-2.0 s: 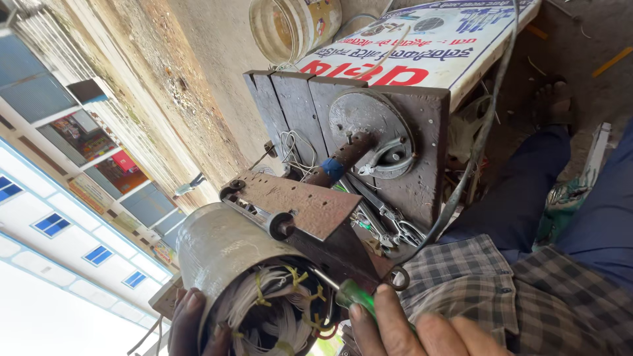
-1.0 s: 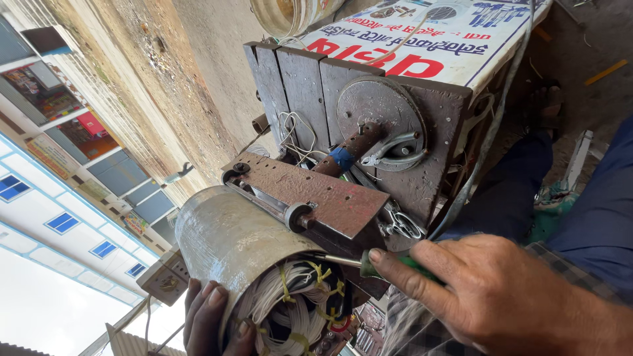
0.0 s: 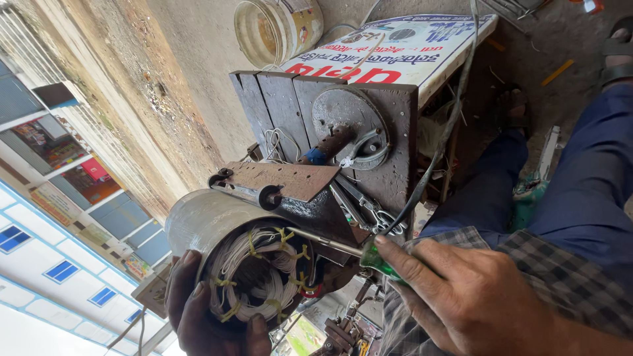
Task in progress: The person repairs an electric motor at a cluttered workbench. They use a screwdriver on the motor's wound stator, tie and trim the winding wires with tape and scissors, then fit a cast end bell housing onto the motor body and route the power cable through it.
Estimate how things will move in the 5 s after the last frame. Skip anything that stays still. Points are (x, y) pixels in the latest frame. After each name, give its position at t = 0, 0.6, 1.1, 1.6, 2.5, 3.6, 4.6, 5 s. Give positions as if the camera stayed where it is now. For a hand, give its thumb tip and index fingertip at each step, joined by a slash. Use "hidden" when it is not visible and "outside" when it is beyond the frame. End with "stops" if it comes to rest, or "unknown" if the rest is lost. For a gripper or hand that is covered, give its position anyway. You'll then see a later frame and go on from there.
cylindrical steel motor body with wound stator: (235, 255) (221, 244) (229, 227) (259, 216) (281, 222) stops
large green-handled flat screwdriver: (368, 255) (351, 224) (494, 221) (428, 208) (362, 195) stops
left hand: (252, 306)/(199, 285) (246, 311)/(194, 280) (272, 282)/(206, 270) (292, 304)/(239, 301) (366, 287)/(357, 274) (469, 220)/(469, 206) (435, 134)/(431, 136) (403, 248)/(399, 244)
right hand: (407, 297)/(382, 236) (394, 251)/(343, 223) (531, 243)/(505, 205) (420, 239)/(413, 214) (509, 201)/(493, 176) (632, 143)/outside outside outside

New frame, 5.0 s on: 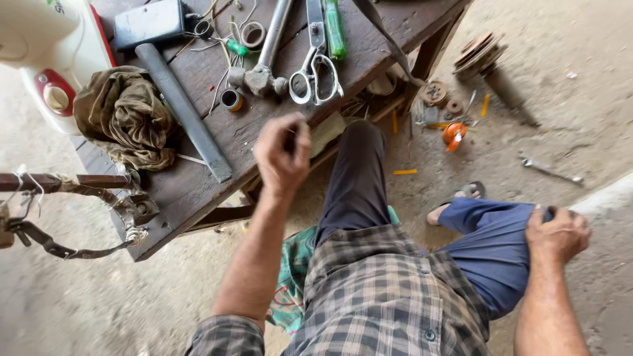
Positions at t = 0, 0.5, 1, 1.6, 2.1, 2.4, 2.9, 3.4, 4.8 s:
green-handled hook tool with bent tip: (231, 44) (240, 37) (424, 203) (472, 156) (455, 162) (455, 154) (412, 178) (435, 133) outside
yellow binding tape strip: hidden hidden hidden hidden hidden hidden (415, 120) (387, 112) (330, 121)
left hand: (302, 121)/(299, 114) (248, 27)/(251, 8) (426, 210)/(436, 193) (364, 118)/(353, 108) (347, 115)/(336, 111) (356, 91)/(341, 105) (405, 136)/(414, 136) (394, 138)/(405, 129) (329, 108)/(337, 91)
right hand: (536, 197)/(552, 199) (532, 202)/(563, 196) (431, 213)/(435, 168) (469, 131)/(473, 137) (457, 143)/(462, 148) (459, 139)/(463, 146) (418, 184)/(411, 177) (433, 135)/(418, 130) outside

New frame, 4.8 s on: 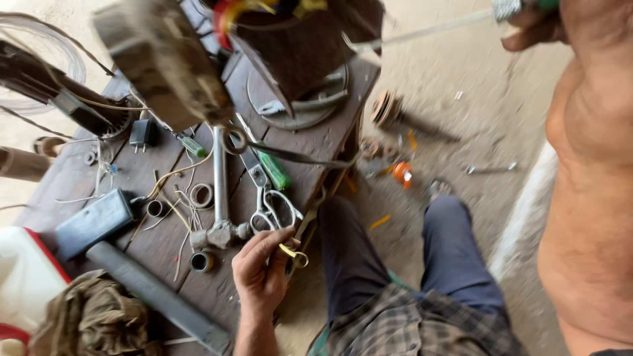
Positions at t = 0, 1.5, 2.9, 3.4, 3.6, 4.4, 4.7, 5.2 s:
green-handled hook tool with bent tip: (504, 10) (362, 40) (342, 77) (358, 78) (364, 78) (385, 80) (373, 100) (368, 107)
yellow binding tape strip: (293, 255) (312, 202) hidden hidden hidden outside outside outside
left hand: (287, 242)/(288, 228) (307, 212)/(307, 202) unknown
right hand: outside/(538, 0) (359, 83)/(378, 74) (345, 98)/(345, 63) unknown

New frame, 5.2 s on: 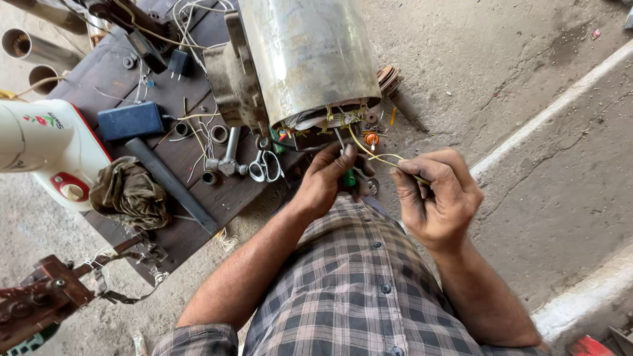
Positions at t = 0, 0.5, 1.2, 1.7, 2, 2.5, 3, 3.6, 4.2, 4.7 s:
green-handled hook tool with bent tip: (347, 166) (337, 172) (338, 172) (338, 172) (339, 172) (339, 172) (332, 162) (334, 157) (302, 191) (313, 160)
yellow binding tape strip: (381, 158) (356, 148) (353, 142) (352, 144) (353, 140) (357, 132) (338, 123) (338, 109) (349, 133) (338, 138)
left hand: (349, 149)/(364, 148) (346, 149)/(357, 156) (347, 149)/(358, 154) (349, 149)/(358, 157) (348, 149)/(358, 156) (349, 149)/(357, 159) (346, 159)/(343, 144) (345, 161)/(342, 161) (311, 196)/(314, 189) (332, 158)/(332, 152)
right hand: (392, 167)/(405, 163) (374, 156)/(385, 158) (359, 143)/(370, 142) (360, 148)/(371, 147) (359, 145)/(370, 144) (359, 134)/(369, 133) (340, 131)/(343, 120) (339, 126)/(340, 113) (355, 144)/(369, 124) (353, 128)/(353, 122)

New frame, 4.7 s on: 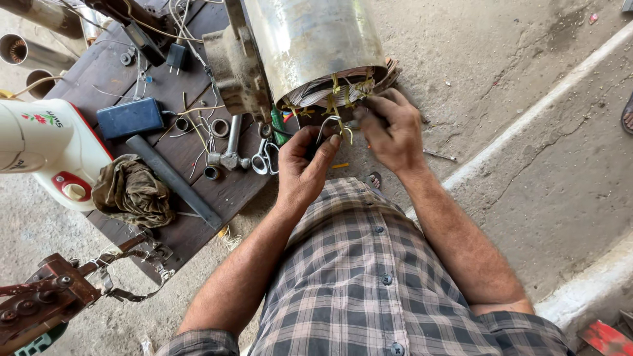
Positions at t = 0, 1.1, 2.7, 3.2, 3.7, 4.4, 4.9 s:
green-handled hook tool with bent tip: (316, 143) (311, 132) hidden hidden (377, 171) (432, 158) (413, 134)
yellow binding tape strip: (341, 121) (358, 139) hidden hidden (359, 131) (341, 107) (343, 115)
left hand: (336, 141)/(336, 136) (319, 127)/(317, 112) unknown
right hand: (357, 109)/(355, 104) (364, 197)/(365, 190) outside unknown

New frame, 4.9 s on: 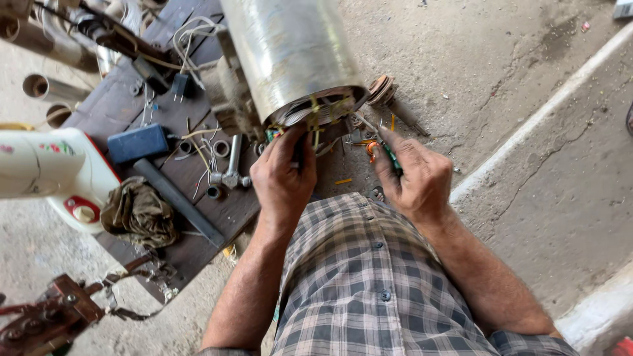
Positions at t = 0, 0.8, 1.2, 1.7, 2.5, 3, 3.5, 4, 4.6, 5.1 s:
green-handled hook tool with bent tip: (383, 141) (383, 138) (367, 136) (366, 138) (361, 146) (382, 159) (355, 172) hidden hidden hidden
yellow binding tape strip: (315, 127) (356, 103) (359, 96) (360, 89) (358, 87) (326, 123) (313, 144) (309, 146) (304, 141) (330, 133)
left hand: (307, 138)/(302, 126) (329, 120)/(318, 117) (333, 116)/(320, 113) (334, 117)/(320, 109) (334, 109)/(321, 111) (329, 166)/(295, 147) (305, 170)/(291, 157) (292, 196)/(283, 181) (319, 163)/(310, 148) (333, 147)/(329, 145)
right hand: (380, 150)/(387, 133) (373, 147)/(382, 123) (356, 147)/(362, 144) (358, 153)/(360, 145) (356, 162)/(356, 154) (382, 174)/(370, 167) (348, 179)/(357, 185) (301, 140)/(302, 137) (321, 136)/(328, 124) (352, 161)/(355, 161)

